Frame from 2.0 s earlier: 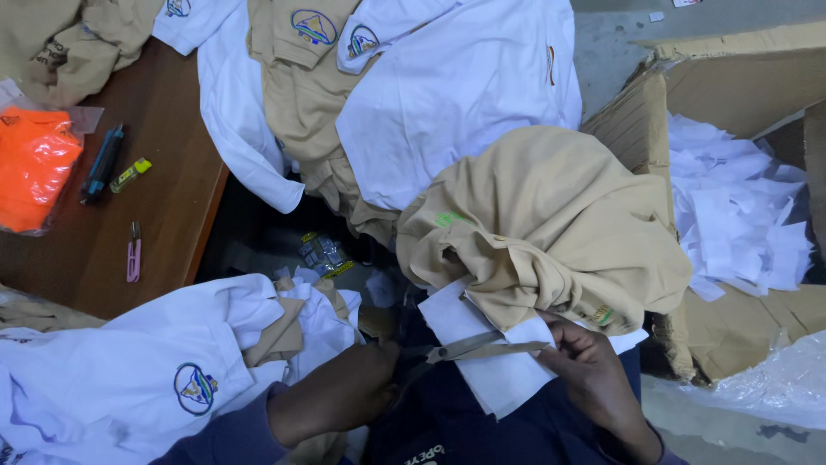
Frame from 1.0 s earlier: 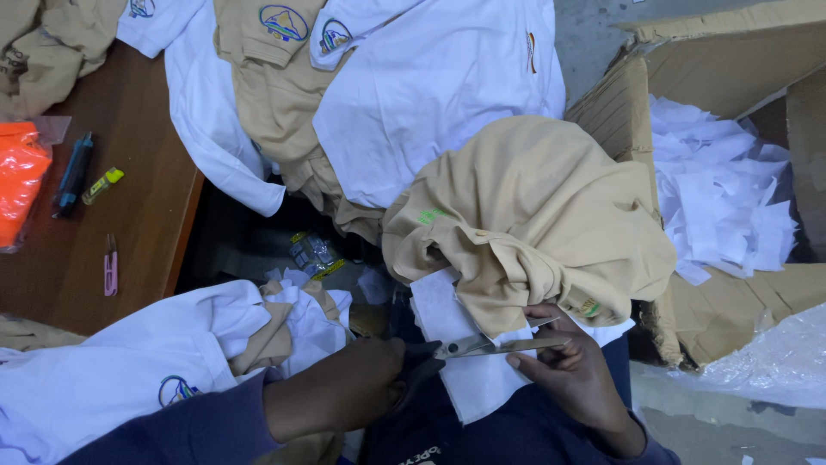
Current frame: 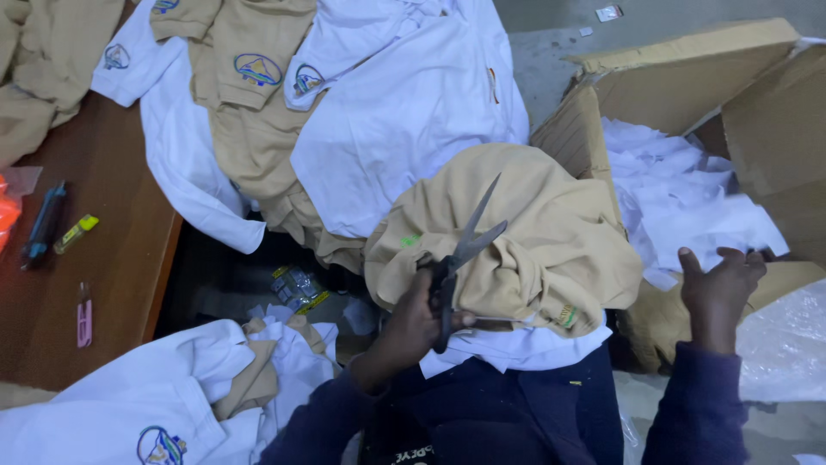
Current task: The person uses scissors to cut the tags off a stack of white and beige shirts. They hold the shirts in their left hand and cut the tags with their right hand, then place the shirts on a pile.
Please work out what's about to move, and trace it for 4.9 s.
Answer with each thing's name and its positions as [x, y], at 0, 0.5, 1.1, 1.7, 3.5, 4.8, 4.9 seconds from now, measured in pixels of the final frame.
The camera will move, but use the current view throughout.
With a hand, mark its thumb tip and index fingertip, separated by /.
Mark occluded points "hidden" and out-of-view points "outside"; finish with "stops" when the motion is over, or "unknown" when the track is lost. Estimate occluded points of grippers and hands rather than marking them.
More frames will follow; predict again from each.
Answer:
black-handled scissors: [460, 256] [446, 197] [415, 248] [337, 217] outside [406, 268] [415, 281]
beige polo shirt: [506, 239] [505, 234] [488, 249] [501, 261] outside outside outside
white polo shirt with black lettering: [516, 349] [516, 349] [516, 349] [516, 349] [467, 276] [490, 251] [495, 247]
left hand: [473, 319]/[448, 275] [478, 236]/[464, 235] [437, 311]/[431, 291] [397, 246]/[391, 237] outside [445, 301]/[422, 286] [447, 301]/[433, 291]
right hand: [684, 250]/[718, 251] [561, 295]/[562, 270] [618, 239]/[626, 240] [543, 279]/[543, 240] [490, 277]/[495, 247] [452, 315]/[456, 284] [468, 325]/[457, 295]

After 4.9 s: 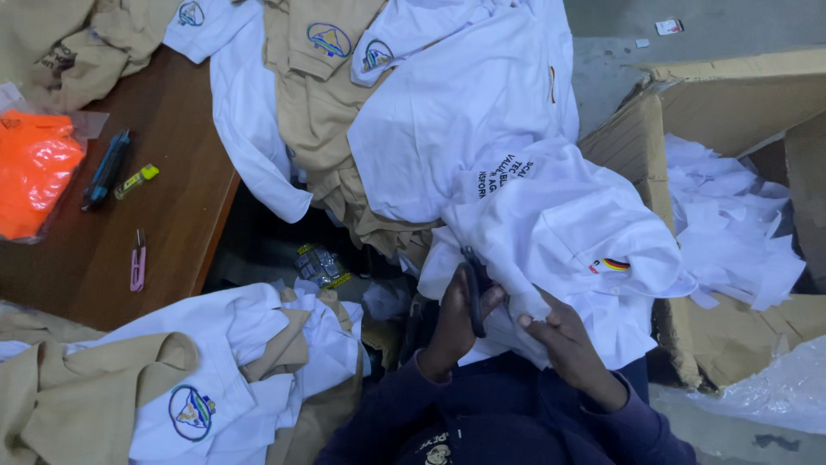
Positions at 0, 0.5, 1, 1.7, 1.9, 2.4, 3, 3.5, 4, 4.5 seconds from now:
black-handled scissors: [470, 265] [475, 275] [521, 234] [407, 240] [426, 244] [501, 311] [498, 353] [481, 334] [476, 332] [461, 323]
white polo shirt with black lettering: [555, 239] [557, 246] [557, 248] [564, 256] [581, 266] [557, 256] [573, 245] [545, 247] stops
white backing scrap: hidden hidden hidden hidden hidden [549, 276] [566, 255] [545, 258] [532, 275] [539, 299]
left hand: [502, 287]/[487, 277] [508, 289]/[483, 279] [510, 295]/[507, 285] [470, 276]/[462, 249] [492, 287]/[495, 265] [519, 364]/[523, 359] [480, 398]/[473, 383] [474, 385]/[466, 373] [476, 371]/[470, 354] [427, 359]/[426, 357]
right hand: [518, 314]/[505, 285] [547, 325]/[542, 304] [613, 297]/[569, 265] [598, 301]/[618, 285] [482, 343]/[503, 294] [577, 291]/[570, 278] [585, 262]/[561, 270] [528, 299]/[521, 324] [519, 314]/[501, 313] [528, 295]/[536, 307]

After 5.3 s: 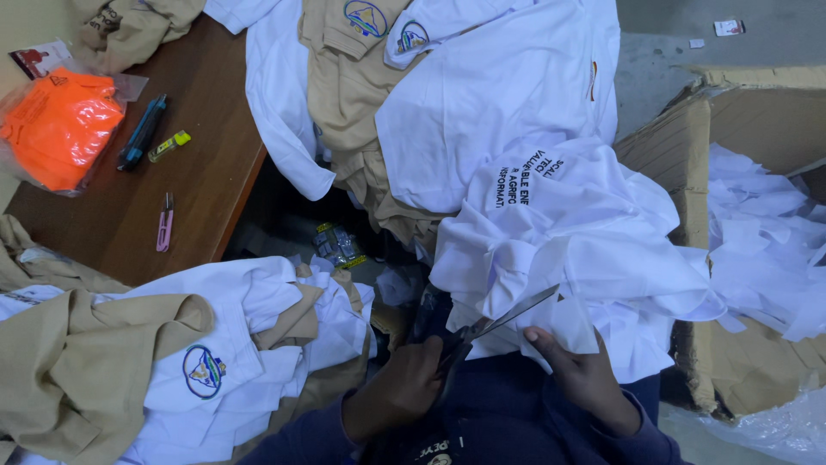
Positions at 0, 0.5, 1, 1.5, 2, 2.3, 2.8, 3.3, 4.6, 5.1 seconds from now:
black-handled scissors: [475, 331] [477, 342] [466, 348] [482, 326] [501, 228] [499, 230] [464, 357] [463, 368] [474, 338] [478, 336]
white backing scrap: [565, 310] [560, 322] [551, 332] [617, 323] [597, 361] [607, 336] [609, 296] [603, 302] [556, 362] [551, 364]
left hand: [450, 372]/[440, 367] [442, 374]/[438, 356] [409, 352]/[414, 349] [477, 376]/[476, 366] [540, 266]/[525, 257] [520, 272]/[501, 270] [429, 408]/[417, 402] [427, 421]/[421, 410] [440, 370]/[438, 363] [443, 371]/[440, 357]
right hand: [530, 331]/[528, 326] [538, 331]/[533, 329] [551, 362]/[537, 311] [565, 312]/[565, 271] [567, 328]/[565, 282] [573, 318]/[572, 282] [590, 314]/[592, 282] [585, 321]/[585, 294] [521, 362]/[528, 344] [517, 364]/[529, 349]

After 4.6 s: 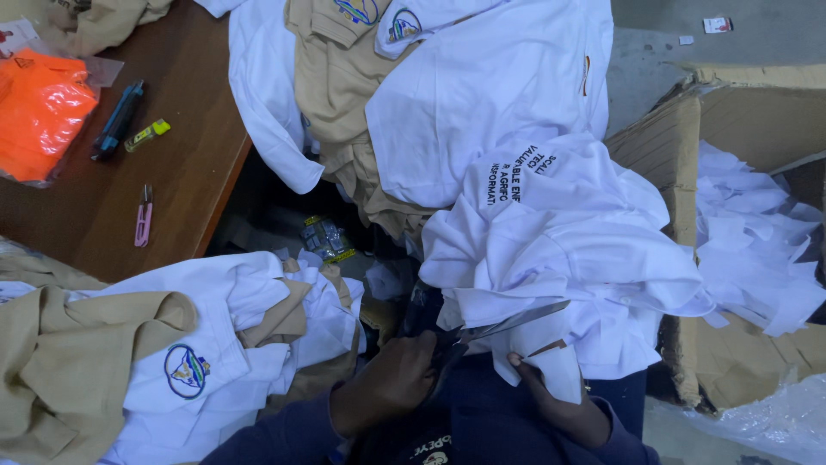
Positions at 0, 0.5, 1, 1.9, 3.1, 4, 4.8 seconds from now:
black-handled scissors: [467, 336] [471, 333] [450, 367] [492, 228] [451, 368] [464, 361] [486, 351]
white backing scrap: [549, 359] [543, 360] [583, 353] [575, 342] [605, 328] [613, 339] [588, 354]
left hand: [432, 368]/[431, 361] [435, 369]/[433, 354] [401, 394]/[400, 388] [531, 285]/[523, 279] [406, 399]/[399, 395] [425, 391]/[415, 389] [437, 383]/[439, 370]
right hand: [513, 359]/[521, 340] [510, 361]/[522, 346] [550, 359]/[550, 324] [570, 359]/[557, 355] [567, 317]/[561, 294] [575, 322]/[572, 294] [556, 356]/[563, 346]

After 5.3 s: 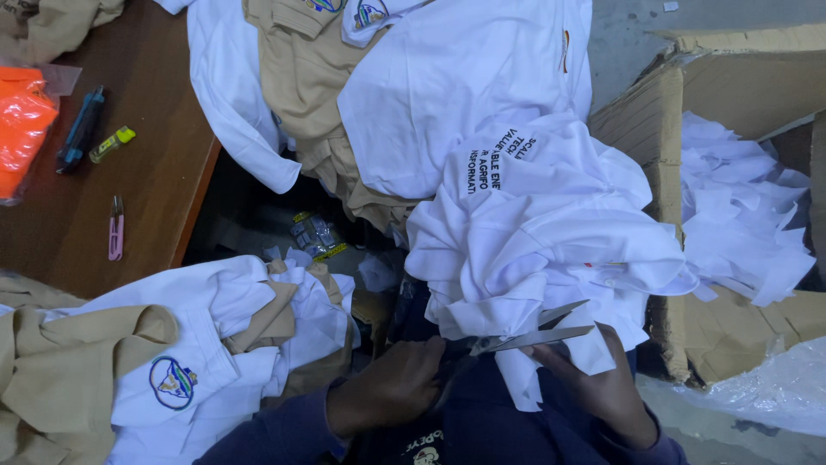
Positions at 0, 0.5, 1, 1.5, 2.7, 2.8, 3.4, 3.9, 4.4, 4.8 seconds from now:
black-handled scissors: [485, 344] [480, 298] [458, 271] [480, 340] [492, 268] [509, 266] [453, 338] [448, 354] [463, 343] [458, 288]
white polo shirt with black lettering: [539, 226] [552, 233] [552, 233] [560, 230] [542, 242] [547, 240] [543, 235] [546, 234] [541, 234] [548, 231]
white backing scrap: [568, 351] [617, 341] [770, 255] hidden hidden hidden hidden hidden hidden hidden
small white backing strip: hidden hidden hidden [523, 336] [489, 355] [500, 353] [537, 289] [541, 286] [517, 311] [484, 338]
left hand: [452, 382]/[441, 368] [461, 350]/[464, 340] [443, 323]/[442, 314] [424, 361]/[428, 342] [499, 331]/[485, 280] [505, 310]/[498, 289] [444, 383]/[437, 381] [430, 403]/[414, 392] [439, 388]/[435, 375] [460, 340]/[457, 334]
right hand: [529, 348]/[562, 364] [587, 331]/[590, 320] [749, 242]/[778, 258] [564, 299]/[516, 345] [494, 343]/[502, 357] [504, 346]/[505, 358] [528, 304]/[519, 308] [534, 302]/[522, 298] [506, 325]/[500, 328] [490, 343]/[475, 332]

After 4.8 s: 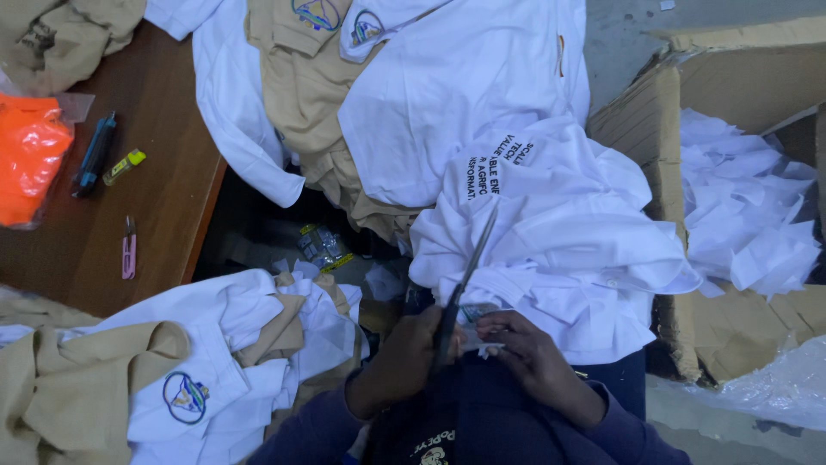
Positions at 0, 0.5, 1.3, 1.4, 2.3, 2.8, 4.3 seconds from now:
black-handled scissors: [457, 294] [485, 232] [520, 164] [532, 196] [564, 218] [471, 220] [414, 256]
white polo shirt with black lettering: [542, 235] [558, 244] [552, 236] [552, 232] [549, 230] [551, 228] [535, 234]
small white backing strip: [485, 344] outside hidden hidden hidden hidden hidden
left hand: [461, 346]/[458, 340] [496, 278]/[471, 266] [537, 207]/[507, 184] [558, 245]/[536, 227] [567, 272]/[537, 219] [511, 259]/[489, 247] [468, 302]/[462, 275]
right hand: [492, 348]/[477, 338] [767, 273]/outside [614, 238]/[591, 286] [625, 219]/[591, 254] [613, 227]/[689, 206] [524, 321]/[526, 322] [495, 287]/[490, 282]

